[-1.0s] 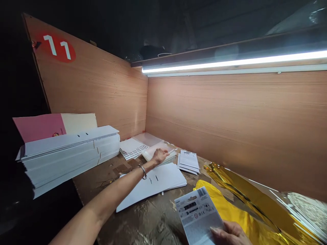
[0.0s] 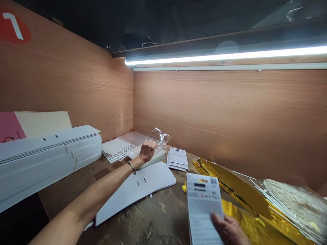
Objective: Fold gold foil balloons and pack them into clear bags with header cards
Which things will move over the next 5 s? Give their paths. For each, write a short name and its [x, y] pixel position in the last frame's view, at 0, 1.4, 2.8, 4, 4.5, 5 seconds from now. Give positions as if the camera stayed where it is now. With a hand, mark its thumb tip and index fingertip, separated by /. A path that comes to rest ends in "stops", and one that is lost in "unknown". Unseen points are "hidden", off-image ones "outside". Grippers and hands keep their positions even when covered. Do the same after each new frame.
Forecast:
white printed header card: [205, 210] outside [214, 236] [216, 240] [213, 234] [206, 223]
clear plastic bag: [157, 141] [187, 208] [218, 195] [216, 235] [213, 235] [207, 235]
left hand: [157, 148]/[158, 151] [193, 208]/[193, 215] [211, 227]/[214, 215] [207, 226]/[211, 217] [202, 236]/[206, 232] [204, 223]/[197, 219]
right hand: [214, 209]/[208, 210] outside outside/[221, 237] outside/[224, 236] outside/[220, 240] [216, 230]/[216, 228]

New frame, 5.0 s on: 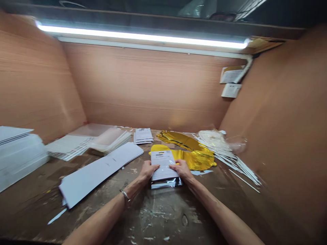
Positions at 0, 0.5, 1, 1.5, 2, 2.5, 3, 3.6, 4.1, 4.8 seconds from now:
white printed header card: [163, 165] [165, 170] [164, 171] [164, 172] [162, 169] [163, 161] [163, 163] [162, 165] [163, 168] [164, 171]
clear plastic bag: [165, 171] [167, 176] [165, 175] [165, 177] [163, 174] [164, 163] [164, 166] [163, 168] [163, 171] [164, 176]
white plastic straw: hidden hidden hidden [219, 170] [191, 184] [188, 165] [179, 172] hidden hidden hidden
left hand: [161, 165]/[158, 166] [173, 186]/[172, 173] [170, 188]/[171, 179] [166, 188]/[165, 185] [164, 186]/[168, 183] [169, 167]/[170, 168] [168, 176]/[170, 176] [172, 174]/[170, 172] [169, 174]/[168, 165] [169, 176]/[169, 168]
right hand: [169, 166]/[170, 166] [221, 156]/[221, 155] [223, 155]/[222, 156] [217, 159]/[214, 155] [201, 177]/[202, 179] [198, 167]/[199, 167] [182, 177]/[182, 176] [177, 182]/[179, 178] [177, 183]/[178, 184] unknown

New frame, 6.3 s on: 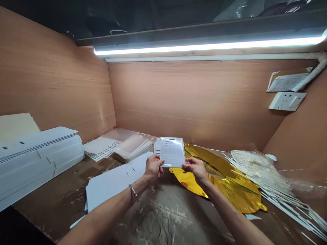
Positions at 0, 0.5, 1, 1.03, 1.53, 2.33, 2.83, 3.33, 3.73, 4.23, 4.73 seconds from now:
white printed header card: [172, 152] [161, 142] stops
clear plastic bag: [172, 152] [161, 142] stops
gold foil balloon: [217, 189] [217, 189] [208, 185] [209, 185] [214, 186] [222, 177] [225, 158] [202, 134] [205, 168] [199, 209] [218, 227]
left hand: [164, 160]/[162, 161] [161, 145]/[159, 144] [227, 180]/[227, 177] [228, 180]/[229, 178] [233, 181]/[232, 182] [232, 162]/[231, 166] [208, 144]/[206, 144] [195, 133]/[195, 134] [169, 153]/[170, 155] [165, 166]/[163, 167] [195, 190]/[197, 191]
right hand: [182, 164]/[184, 162] [198, 168]/[198, 156] [238, 182]/[238, 185] [238, 182]/[239, 185] [245, 186]/[243, 183] [240, 163]/[240, 162] [228, 123]/[225, 125] [220, 103]/[218, 103] [256, 179]/[253, 183] outside outside

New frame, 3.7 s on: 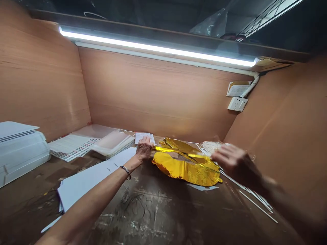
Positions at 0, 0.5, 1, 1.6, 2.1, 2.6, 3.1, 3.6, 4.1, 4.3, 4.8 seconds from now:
gold foil balloon: [181, 153] [177, 187] [190, 195] [181, 185] [180, 190] [180, 182] [179, 181] [179, 187] [181, 185] [181, 184] [175, 182]
left hand: [152, 147]/[153, 149] [148, 159]/[147, 160] [174, 174]/[175, 175] [185, 194]/[183, 188] [182, 198]/[185, 190] [178, 205]/[183, 197] [177, 203]/[180, 187] [171, 205]/[176, 195] [171, 186]/[172, 185] [168, 186]/[170, 183] [167, 185]/[168, 183]
right hand: [214, 157]/[213, 161] [209, 223]/[203, 222] [205, 221]/[199, 224] [184, 180]/[178, 178] [170, 180]/[166, 174] [180, 166]/[178, 161] [181, 200]/[174, 195] [190, 200]/[184, 200] [188, 188]/[190, 189] [187, 188]/[192, 191] [181, 185]/[184, 180]

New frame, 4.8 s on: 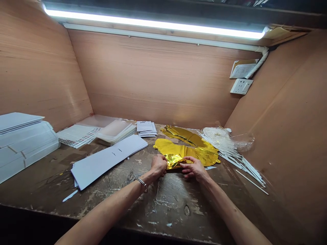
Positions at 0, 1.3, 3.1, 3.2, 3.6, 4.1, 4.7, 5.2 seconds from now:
gold foil balloon: [174, 161] [166, 165] [167, 166] [167, 166] [167, 167] [168, 160] stops
left hand: [167, 166]/[168, 164] [166, 157]/[163, 156] [165, 156]/[161, 159] [164, 156]/[161, 158] [164, 155]/[161, 159] [125, 165]/[119, 156] [121, 165]/[116, 161] [118, 174]/[114, 167]
right hand: [180, 165]/[183, 161] [171, 162]/[174, 162] [173, 165]/[173, 164] [173, 165]/[173, 164] [173, 164]/[173, 164] [174, 160]/[175, 159] stops

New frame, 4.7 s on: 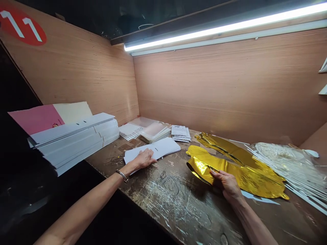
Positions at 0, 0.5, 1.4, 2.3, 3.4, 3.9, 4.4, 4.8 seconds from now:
gold foil balloon: [202, 170] [201, 171] [202, 184] hidden hidden hidden hidden hidden
white printed header card: [154, 150] [153, 152] [188, 175] [207, 183] [194, 174] [197, 159] [200, 148] [201, 141]
clear plastic bag: hidden hidden hidden hidden [153, 129] [156, 125] [160, 121] [191, 156]
left hand: [156, 161]/[153, 157] [154, 169]/[151, 162] [174, 173]/[179, 168] [209, 212]/[209, 181] [183, 151]/[184, 153] unknown
right hand: [210, 172]/[211, 171] [209, 172]/[210, 172] [210, 179]/[217, 183] [220, 179]/[220, 178] [203, 172]/[199, 176] unknown

